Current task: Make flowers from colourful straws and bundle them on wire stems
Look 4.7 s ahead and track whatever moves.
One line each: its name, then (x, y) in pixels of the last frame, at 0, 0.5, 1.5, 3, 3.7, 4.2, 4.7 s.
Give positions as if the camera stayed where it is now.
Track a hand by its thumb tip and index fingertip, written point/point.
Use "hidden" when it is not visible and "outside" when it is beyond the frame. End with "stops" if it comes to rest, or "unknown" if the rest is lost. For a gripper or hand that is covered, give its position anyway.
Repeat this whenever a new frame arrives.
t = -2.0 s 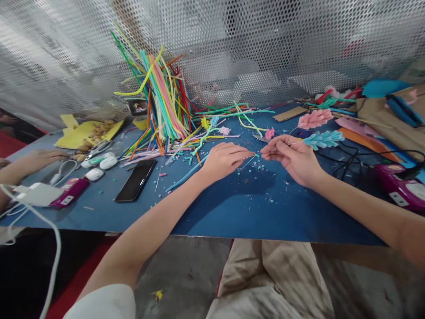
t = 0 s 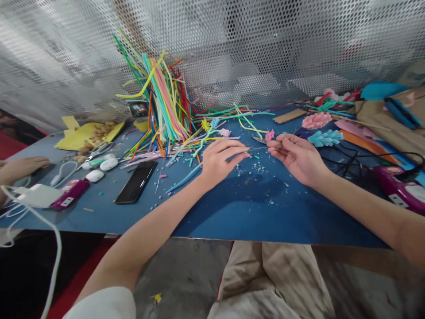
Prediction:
pale pink and blue flower bunch on wire stem: (319, 132) (325, 129) (346, 125) (346, 122) (349, 113) (345, 123) (337, 118)
left hand: (247, 156)/(249, 150) (246, 150)/(246, 153) (257, 161)/(257, 165) (259, 163)/(260, 169) (262, 166)/(261, 162) (257, 166)/(257, 161) (256, 162)/(255, 168)
right hand: (282, 138)/(279, 140) (282, 139)/(279, 144) (267, 159)/(266, 157) (267, 160)/(269, 162) (270, 156)/(272, 158) (272, 155)/(275, 157) (271, 162)/(276, 162)

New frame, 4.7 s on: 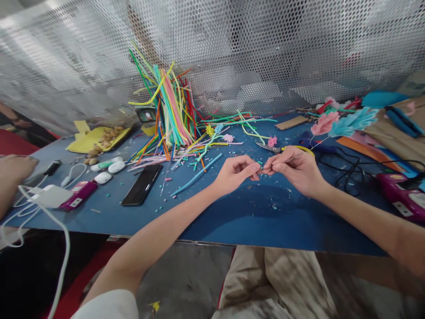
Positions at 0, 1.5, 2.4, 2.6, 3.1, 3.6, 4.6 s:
pale pink and blue flower bunch on wire stem: (337, 127) (327, 155) (334, 151) (332, 152) (329, 159) (334, 155) (330, 154)
left hand: (260, 167)/(259, 172) (260, 175)/(264, 162) (260, 165)/(258, 175) (260, 167)/(259, 178) (257, 174)/(258, 165) (255, 170)/(257, 165) (256, 176)/(262, 168)
right hand: (275, 167)/(279, 167) (269, 165)/(263, 164) (270, 168)/(264, 170) (270, 171)/(263, 173) (271, 165)/(267, 165) (270, 166)/(267, 166) (269, 168)/(268, 170)

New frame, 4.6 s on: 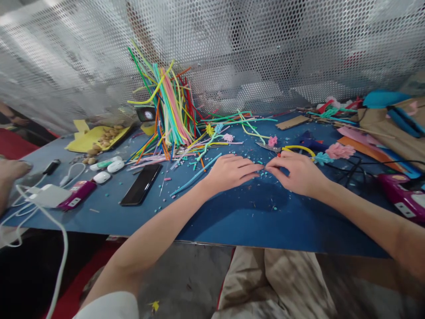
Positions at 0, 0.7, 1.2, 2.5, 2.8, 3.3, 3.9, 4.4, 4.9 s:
pale pink and blue flower bunch on wire stem: (332, 154) (344, 144) (333, 152) (337, 154) (333, 156) (331, 155) (347, 145) (341, 151) (351, 145)
left hand: (256, 176)/(262, 168) (259, 171)/(257, 176) (260, 171)/(260, 164) (255, 163)/(255, 152) (251, 168)/(255, 163) (253, 170)/(256, 163) (257, 169)/(255, 167) (255, 170)/(258, 166) (258, 170)/(258, 170)

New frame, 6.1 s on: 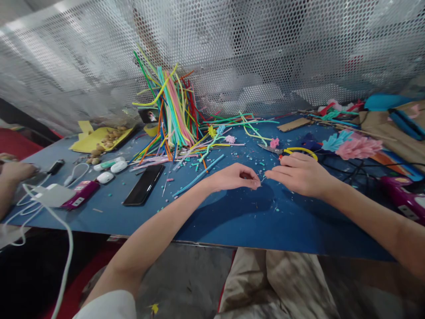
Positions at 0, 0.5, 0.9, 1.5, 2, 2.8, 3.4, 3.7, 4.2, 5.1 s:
pale pink and blue flower bunch on wire stem: (347, 144) (346, 144) (330, 122) (334, 125) (306, 118) (298, 120) (287, 118) (279, 112) (228, 109) (239, 119)
deep pink flower on wire stem: (274, 144) (274, 144) (274, 144) (274, 144) (274, 144) (274, 144) (274, 144) (274, 144) (274, 144) (278, 132)
left hand: (262, 188)/(260, 187) (266, 186)/(266, 185) (263, 170)/(262, 170) (265, 178)/(264, 177) (265, 176)/(270, 175) (274, 174)/(273, 182) (271, 167)/(275, 175) (252, 150)/(260, 151) (246, 151)/(247, 142) (250, 157)/(250, 150)
right hand: (275, 176)/(269, 177) (274, 174)/(268, 174) (276, 176)/(271, 175) (284, 149)/(278, 150) (279, 153)/(275, 155) (278, 157)/(273, 162) (273, 158)/(263, 159) (300, 138)/(294, 137) (281, 145)/(280, 140) (276, 131)/(280, 129)

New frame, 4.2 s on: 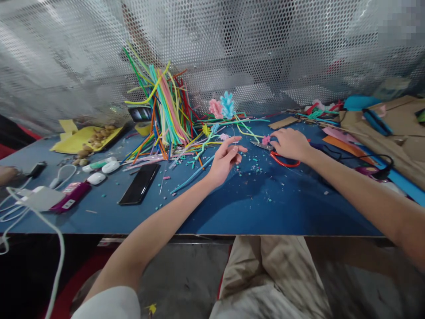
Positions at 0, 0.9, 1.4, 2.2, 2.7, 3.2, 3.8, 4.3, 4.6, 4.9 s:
pale pink and blue flower bunch on wire stem: (222, 108) (233, 118) (229, 115) (230, 116) (239, 119) (237, 112) (252, 116) (247, 121) (251, 125) (259, 131)
deep pink flower on wire stem: (266, 140) (269, 130) (275, 117) (267, 143) (272, 149) (273, 142) (278, 133) (289, 129) (291, 133) (287, 132)
left hand: (240, 148)/(241, 140) (245, 153)/(244, 147) (244, 152)/(243, 146) (242, 145)/(244, 153) (247, 155)/(251, 148) (240, 145)/(246, 153) (249, 153)/(254, 146) (253, 160)/(254, 149) (254, 161)/(255, 151) (256, 164)/(257, 154)
right hand: (272, 142)/(271, 137) (268, 129)/(271, 127) (280, 115)/(280, 113) (270, 137)/(277, 140) (271, 137)/(275, 144) (285, 132)/(270, 142) (259, 153)/(256, 153) (263, 151)/(262, 154) (260, 156)/(260, 158) (259, 155)/(258, 158)

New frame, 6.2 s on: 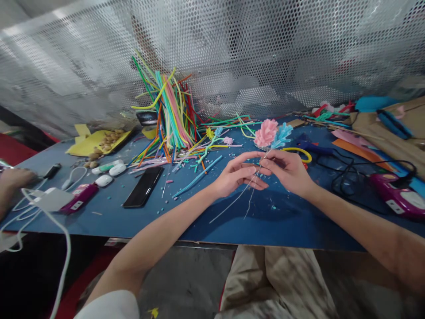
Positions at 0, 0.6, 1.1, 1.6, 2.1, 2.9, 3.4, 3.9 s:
pale pink and blue flower bunch on wire stem: (272, 136) (263, 140) (254, 141) (252, 141) (247, 141) (250, 140) (243, 142) (259, 134)
deep pink flower on wire stem: hidden (262, 133) (257, 135) (263, 135) (270, 136) (296, 155) (301, 157) (306, 156)
left hand: (257, 171)/(263, 156) (264, 173)/(260, 163) (262, 171)/(256, 162) (263, 176)/(257, 164) (259, 172)/(253, 162) (262, 168)/(258, 164) (264, 169)/(261, 159) (264, 158)/(264, 156)
right hand: (262, 162)/(264, 168) (259, 165)/(263, 172) (259, 164)/(260, 165) (263, 159)/(262, 162) (263, 162)/(262, 157) (267, 156)/(271, 160) (267, 155)/(277, 166) (270, 153)/(281, 166)

